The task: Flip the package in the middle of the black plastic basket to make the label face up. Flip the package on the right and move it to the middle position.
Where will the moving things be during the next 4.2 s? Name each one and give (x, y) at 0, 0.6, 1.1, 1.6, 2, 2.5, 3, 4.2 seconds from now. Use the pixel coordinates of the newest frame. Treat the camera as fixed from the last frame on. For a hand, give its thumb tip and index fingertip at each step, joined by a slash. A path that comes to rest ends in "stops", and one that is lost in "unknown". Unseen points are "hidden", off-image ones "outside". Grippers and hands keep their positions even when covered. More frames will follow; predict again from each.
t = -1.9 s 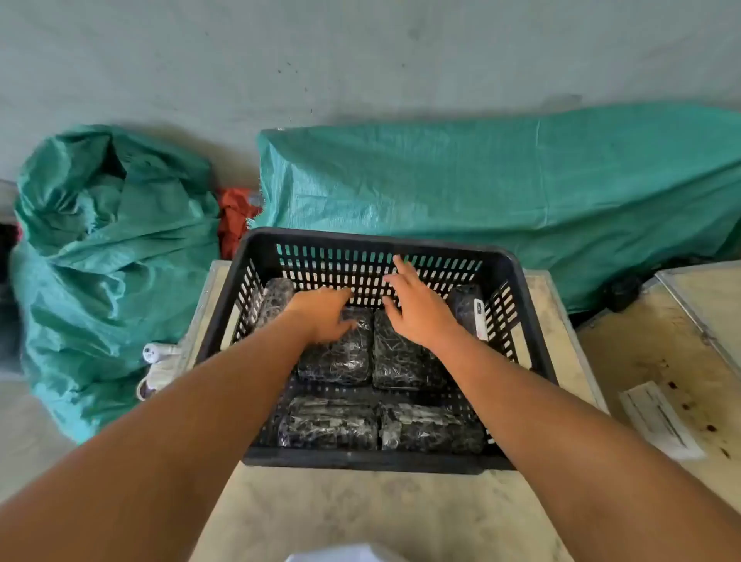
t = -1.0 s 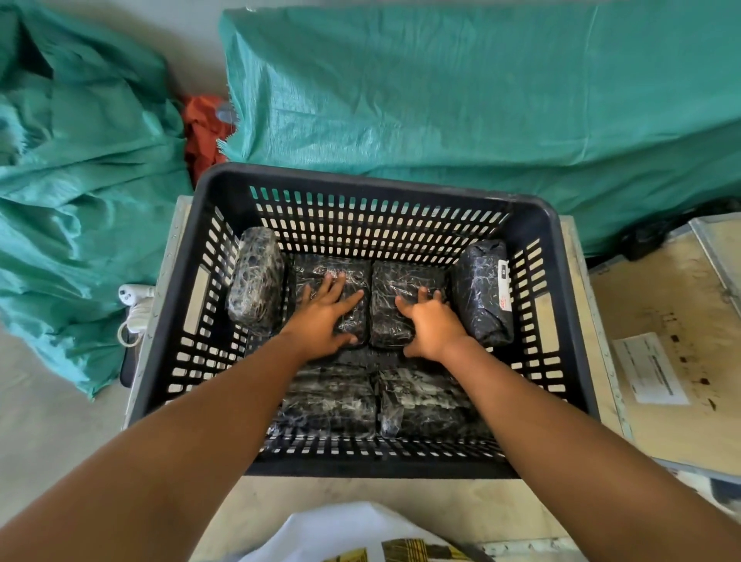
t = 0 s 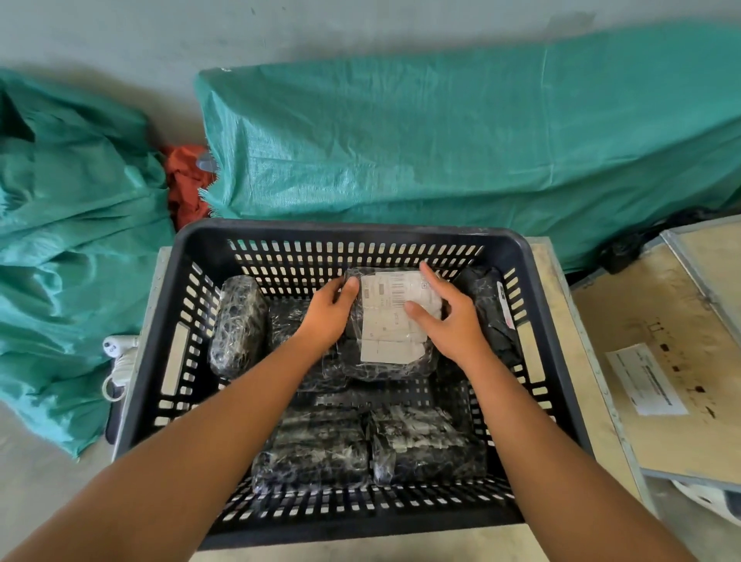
black plastic-wrapped package with white label: (391, 323) (394, 336) (393, 337) (400, 341) (406, 366) stops
dark gray mailer package with white label: (491, 313) (491, 313) (491, 313) (491, 313) (464, 336) (478, 345) (489, 366) (410, 326)
left hand: (356, 279)/(346, 278) (376, 362)/(364, 298) (374, 357)/(370, 315) (376, 367)/(369, 316) (378, 366)/(373, 320) (426, 373)/(406, 298) (433, 356)/(463, 292) (381, 339)/(380, 276)
right hand: (406, 306)/(421, 264) (406, 338)/(407, 289) (412, 346)/(412, 300) (442, 306)/(452, 271) (439, 334)/(459, 289) (466, 318)/(487, 286) (515, 255)/(496, 238) (409, 350)/(427, 289)

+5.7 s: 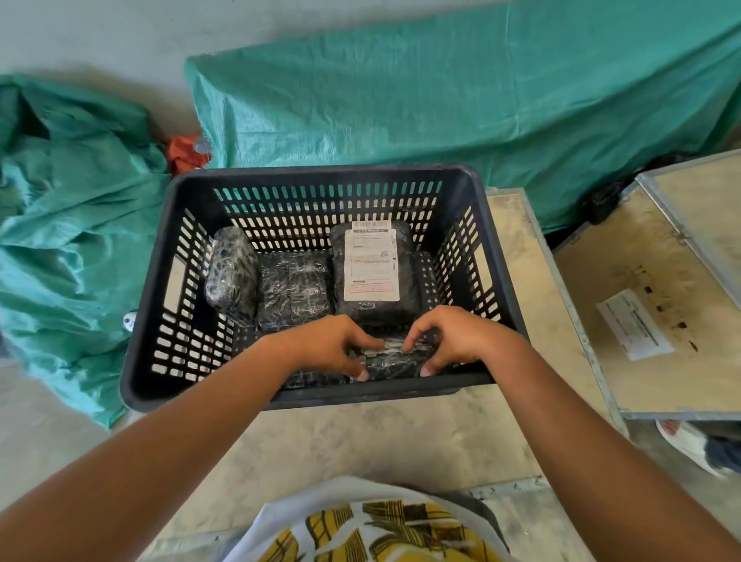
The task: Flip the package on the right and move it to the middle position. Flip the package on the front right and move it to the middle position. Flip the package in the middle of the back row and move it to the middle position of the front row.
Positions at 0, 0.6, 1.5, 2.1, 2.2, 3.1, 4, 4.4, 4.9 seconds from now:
black plastic-wrapped package with white label: (394, 357) (395, 337) (393, 209) (371, 254) (373, 259) (372, 256) (385, 259) stops
black plastic-wrapped package with white label: (294, 292) (294, 292) (294, 292) (294, 292) (294, 292) (294, 292) (294, 292) (294, 292) (283, 278)
black plastic-wrapped package with white label: (232, 273) (232, 273) (232, 273) (232, 273) (232, 273) (232, 273) (220, 278) (214, 272) (206, 270)
left hand: (365, 377)/(384, 342) (367, 343)/(391, 304) (355, 217)/(346, 135) (355, 281)/(335, 222) (357, 285)/(339, 224) (353, 280)/(337, 226) (194, 282)/(194, 238) (181, 284)/(187, 237) (180, 285)/(190, 243)
right hand: (421, 377)/(401, 350) (421, 311)/(407, 300) (416, 240)/(434, 167) (381, 266)/(389, 211) (383, 271)/(392, 218) (384, 267)/(393, 220) (279, 318)/(269, 284) (310, 330)/(282, 272) (288, 310)/(265, 269)

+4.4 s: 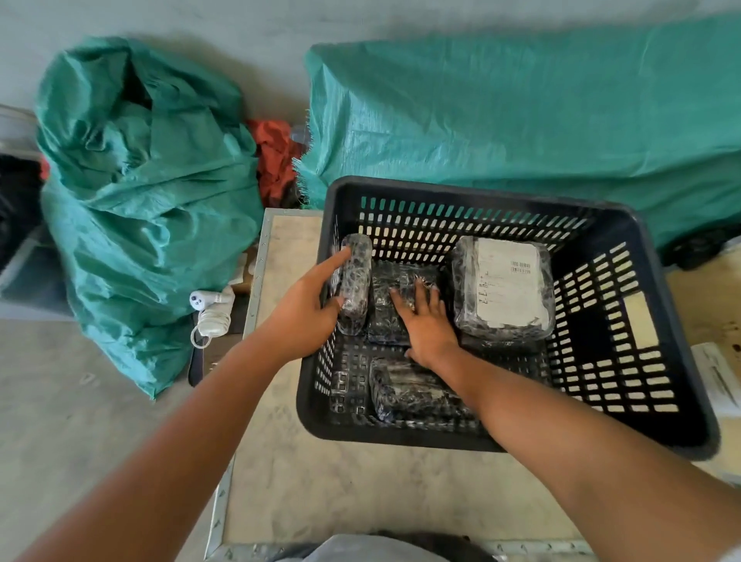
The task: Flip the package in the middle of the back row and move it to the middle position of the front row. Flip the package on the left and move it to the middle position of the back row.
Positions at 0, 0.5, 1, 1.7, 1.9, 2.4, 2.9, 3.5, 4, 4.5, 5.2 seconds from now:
black plastic-wrapped package with white label: (403, 302) (402, 292) (416, 276) (540, 345) (516, 347) (449, 271) (415, 285) (411, 294) (410, 298) (416, 298) (419, 324)
black plastic-wrapped package with white label: (353, 283) (350, 280) (352, 286) (370, 270) (370, 270) (370, 270) (370, 270) (370, 270) (370, 270) (370, 270) (351, 294)
left hand: (335, 296)/(347, 248) (337, 298)/(350, 254) (352, 289)/(351, 250) (482, 332)/(498, 286) (454, 333)/(469, 283) (417, 260)/(429, 227) (408, 288)/(386, 231) (400, 315)/(377, 265) (400, 320)/(382, 269) (398, 313)/(394, 263) (339, 293)/(338, 254)
right hand: (413, 347)/(397, 285) (402, 326)/(384, 281) (427, 260)/(415, 241) (574, 246)/(563, 213) (566, 262)/(555, 209) (461, 291)/(480, 223) (426, 294)/(441, 249) (420, 315)/(425, 270) (422, 316)/(430, 278) (421, 320)/(434, 279) (346, 286)/(356, 253)

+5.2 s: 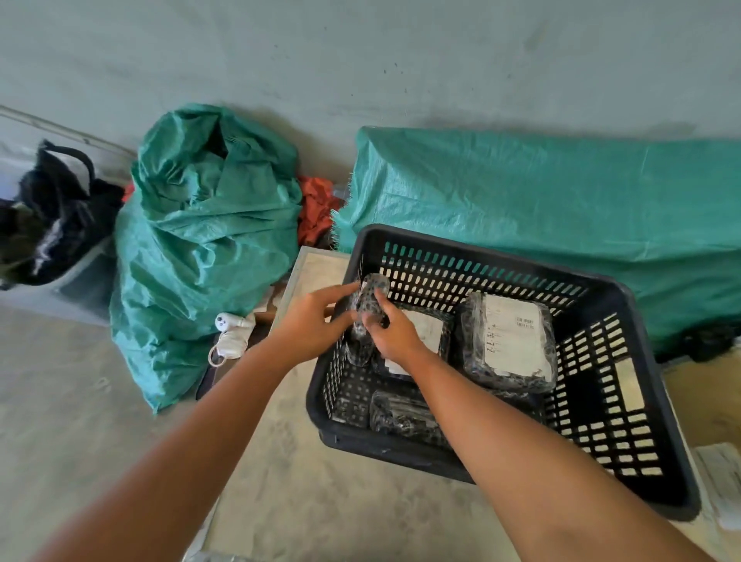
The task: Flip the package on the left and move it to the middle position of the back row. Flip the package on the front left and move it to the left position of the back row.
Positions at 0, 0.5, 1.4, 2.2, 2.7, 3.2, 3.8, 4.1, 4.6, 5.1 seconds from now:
black plastic-wrapped package with white label: (366, 316) (358, 312) (518, 327) (530, 267) (455, 311) (456, 312) (454, 306) (465, 309) (534, 328) (534, 328)
left hand: (357, 314)/(361, 282) (353, 318)/(357, 283) (440, 295)/(448, 247) (445, 271)/(443, 230) (404, 318)/(407, 276) (406, 335)/(409, 293) (404, 335)/(404, 294) (407, 335)/(403, 293) (419, 351)/(416, 321) (399, 440)/(423, 414)
right hand: (362, 315)/(375, 289) (357, 334)/(377, 300) (521, 278)/(508, 234) (481, 285)/(508, 222) (427, 333)/(450, 289) (425, 345)/(445, 300) (428, 347)/(445, 304) (430, 348)/(446, 302) (447, 361)/(445, 335) (455, 455)/(444, 428)

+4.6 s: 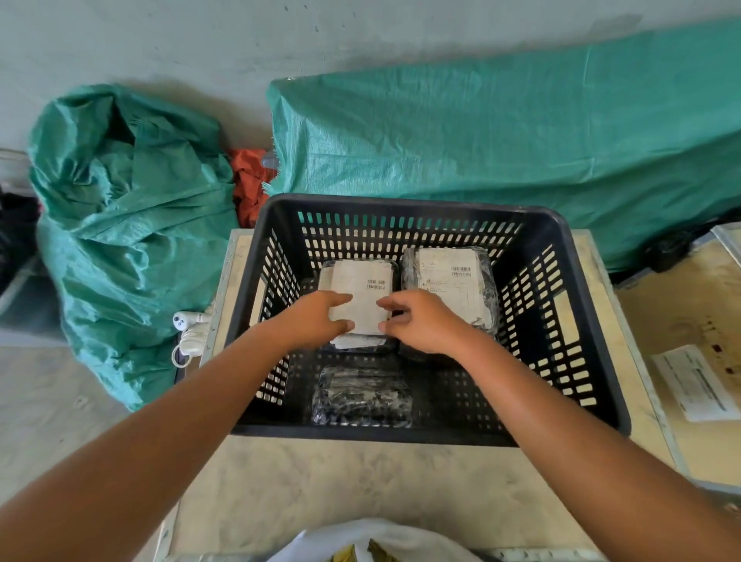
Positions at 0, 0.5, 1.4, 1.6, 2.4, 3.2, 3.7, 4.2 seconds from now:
black plastic-wrapped package with white label: (362, 397) (363, 399) (366, 361) (352, 338) (373, 247) (360, 277) stops
left hand: (351, 323)/(348, 291) (334, 420)/(361, 387) (347, 356)/(373, 323) (334, 303)/(354, 271) (352, 288)/(342, 207) (345, 306)/(334, 240) (340, 309)/(334, 256) (342, 301)/(338, 250)
right hand: (378, 329)/(377, 301) (393, 424)/(382, 398) (401, 354)/(395, 332) (403, 356)/(394, 315) (396, 276)/(410, 207) (375, 300)/(382, 247) (373, 304)/(379, 267) (377, 296)/(380, 258)

